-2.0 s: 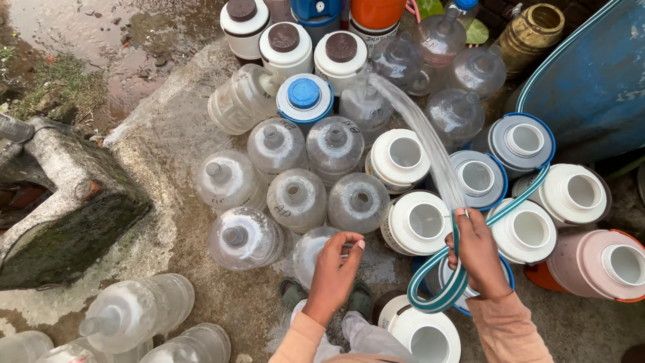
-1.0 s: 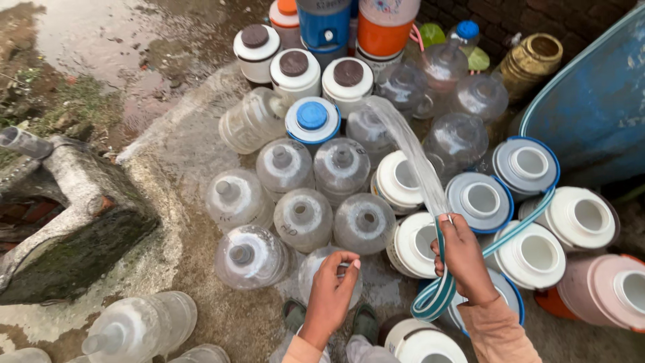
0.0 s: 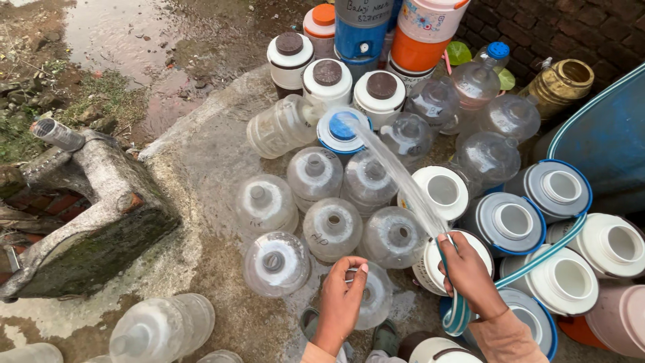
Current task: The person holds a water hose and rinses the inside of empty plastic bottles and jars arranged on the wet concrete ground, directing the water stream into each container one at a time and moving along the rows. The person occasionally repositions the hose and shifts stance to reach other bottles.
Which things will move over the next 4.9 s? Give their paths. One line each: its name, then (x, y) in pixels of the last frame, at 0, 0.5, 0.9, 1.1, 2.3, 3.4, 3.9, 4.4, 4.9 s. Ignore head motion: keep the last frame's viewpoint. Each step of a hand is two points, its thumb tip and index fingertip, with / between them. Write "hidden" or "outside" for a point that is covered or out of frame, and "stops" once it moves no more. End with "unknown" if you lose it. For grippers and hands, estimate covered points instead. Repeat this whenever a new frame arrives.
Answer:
teal and white striped hose: (459, 311) (437, 281) (436, 261) (445, 246) (515, 176) (509, 235) (477, 264) (472, 274) (469, 332)
left hand: (365, 268)/(363, 265) (346, 260)/(346, 257) (355, 249)/(355, 246) (367, 241)/(365, 238) (388, 220)/(385, 218) (415, 229)/(410, 229) (412, 245)/(408, 245) (381, 261)/(379, 258) (346, 302)/(348, 298)
right hand: (440, 238)/(436, 245) (430, 206)/(427, 212) (421, 183)/(416, 187) (429, 173)/(422, 179) (529, 92)/(518, 101) (524, 171)/(516, 176) (480, 203)/(474, 211) (481, 212)/(475, 218) (486, 260)/(481, 264)

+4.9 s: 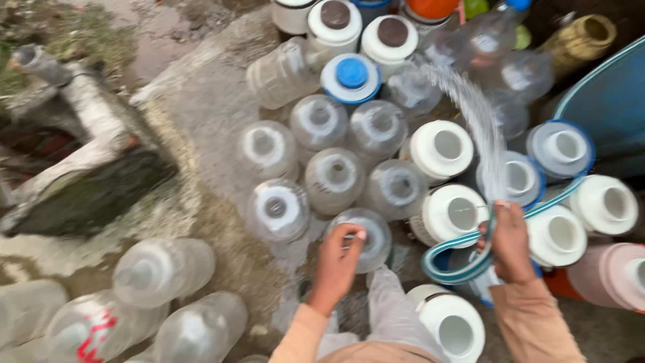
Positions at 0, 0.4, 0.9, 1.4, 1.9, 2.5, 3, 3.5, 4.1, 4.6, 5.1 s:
teal and white striped hose: (474, 268) (472, 303) (470, 310) (475, 312) (479, 301) (483, 299) (483, 287) (475, 279) (465, 278) (467, 272) (452, 258)
left hand: (362, 233)/(362, 231) (384, 253)/(384, 250) (416, 273)/(413, 268) (422, 303)/(418, 296) (428, 307)/(423, 299) (424, 297)/(420, 290) (490, 308)/(469, 297) (482, 315)/(465, 321) (471, 308)/(456, 314) (466, 305)/(455, 296) (365, 261)/(363, 255)
right hand: (498, 202)/(492, 206) (485, 234)/(479, 238) (476, 246)/(468, 248) (476, 242)/(467, 245) (478, 233)/(470, 236) (482, 228)/(474, 231) (481, 223)/(475, 228) (477, 212)/(454, 236) (465, 224)/(449, 234) (463, 218)/(451, 229) (454, 192)/(441, 218)

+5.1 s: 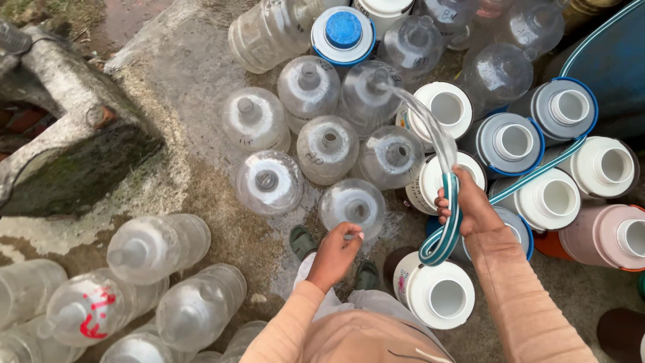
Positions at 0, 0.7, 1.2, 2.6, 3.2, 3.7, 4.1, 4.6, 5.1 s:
teal and white striped hose: (450, 232) (433, 213) (428, 181) (462, 186) (455, 181) (447, 175) (449, 172) (448, 163) (448, 136)
left hand: (361, 237)/(358, 230) (361, 203)/(360, 204) (436, 203)/(422, 194) (387, 183)/(381, 180) (382, 175)/(376, 174) (377, 184)/(372, 183) (385, 182)/(379, 181) (451, 180)/(437, 189) (457, 153)/(445, 170)
right hand: (454, 163)/(440, 191) (439, 159)/(423, 178) (429, 117)/(414, 139) (453, 124)/(449, 127) (443, 119)/(442, 122) (436, 114)/(436, 119) (437, 115)/(436, 119) (429, 107)/(425, 110) (442, 97)/(432, 87)

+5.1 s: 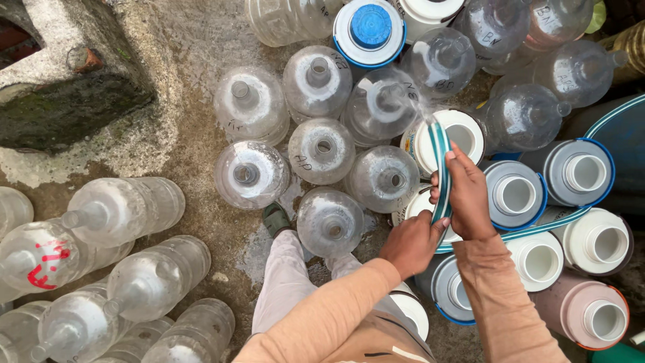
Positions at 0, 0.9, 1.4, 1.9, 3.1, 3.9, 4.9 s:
teal and white striped hose: (442, 197) (445, 199) (444, 203) (444, 205) (387, 186) (387, 193) (327, 139)
left hand: (445, 219)/(429, 229) (360, 228)/(356, 221) (363, 230)/(359, 223) (369, 231)/(364, 224) (401, 220)/(388, 227) (401, 220)/(390, 226) (208, 200)/(212, 194)
right hand: (447, 154)/(442, 136) (460, 131)/(450, 120) (460, 136)/(451, 125) (459, 143)/(452, 132) (368, 137)/(377, 121) (362, 131)/(361, 125) (316, 144)/(326, 132)

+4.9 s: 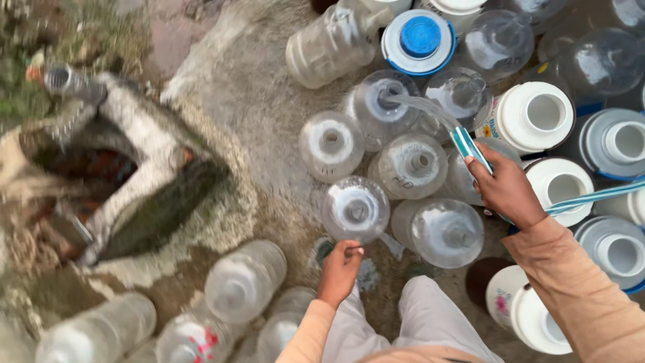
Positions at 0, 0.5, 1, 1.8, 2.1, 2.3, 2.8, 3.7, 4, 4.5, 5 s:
teal and white striped hose: (472, 153) (449, 133) (422, 101) (397, 167) (414, 176) (417, 170) (429, 135) (492, 149) (505, 175) (544, 195) (546, 194)
clear plastic water bottle marked AP: (331, 46) (331, 46) (331, 46) (341, 38) (338, 49) (340, 59) stops
left hand: (362, 247)/(358, 241) (338, 181)/(336, 175) (342, 79)/(344, 64) (397, 34)/outside (369, 39)/(374, 16) (346, 43)/(346, 22) (351, 72)/(345, 55) (391, 228)/(387, 215) (403, 254)/(398, 239) (587, 268)/(560, 228) (575, 238)/(552, 232)
right hand: (467, 161)/(463, 147) (446, 135)/(446, 124) (418, 109)/(429, 98) (388, 172)/(404, 164) (411, 182)/(422, 175) (414, 174)/(423, 167) (424, 138)/(431, 136) (488, 161)/(487, 149) (500, 187)/(503, 170) (559, 187)/(539, 177) (567, 188)/(532, 162)

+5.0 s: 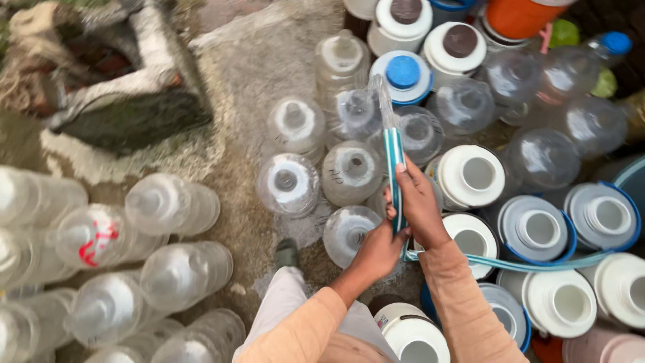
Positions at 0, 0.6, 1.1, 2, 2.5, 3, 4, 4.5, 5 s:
teal and white striped hose: (396, 182) (398, 185) (395, 176) (393, 175) (400, 177) (408, 183) (411, 171) (393, 172) (383, 121)
left hand: (409, 230)/(400, 225) (356, 231)/(354, 223) (357, 223)/(356, 216) (358, 220)/(357, 213) (365, 226)/(363, 218) (376, 234)/(371, 224) (420, 223)/(410, 226) (392, 229)/(389, 219) (339, 203)/(338, 194)
right hand: (399, 170)/(393, 150) (396, 158)/(390, 149) (395, 151)/(387, 144) (392, 156)/(389, 145) (401, 159)/(396, 148) (409, 163)/(400, 152) (397, 153)/(410, 122) (377, 148)/(391, 123) (364, 93)/(382, 66)

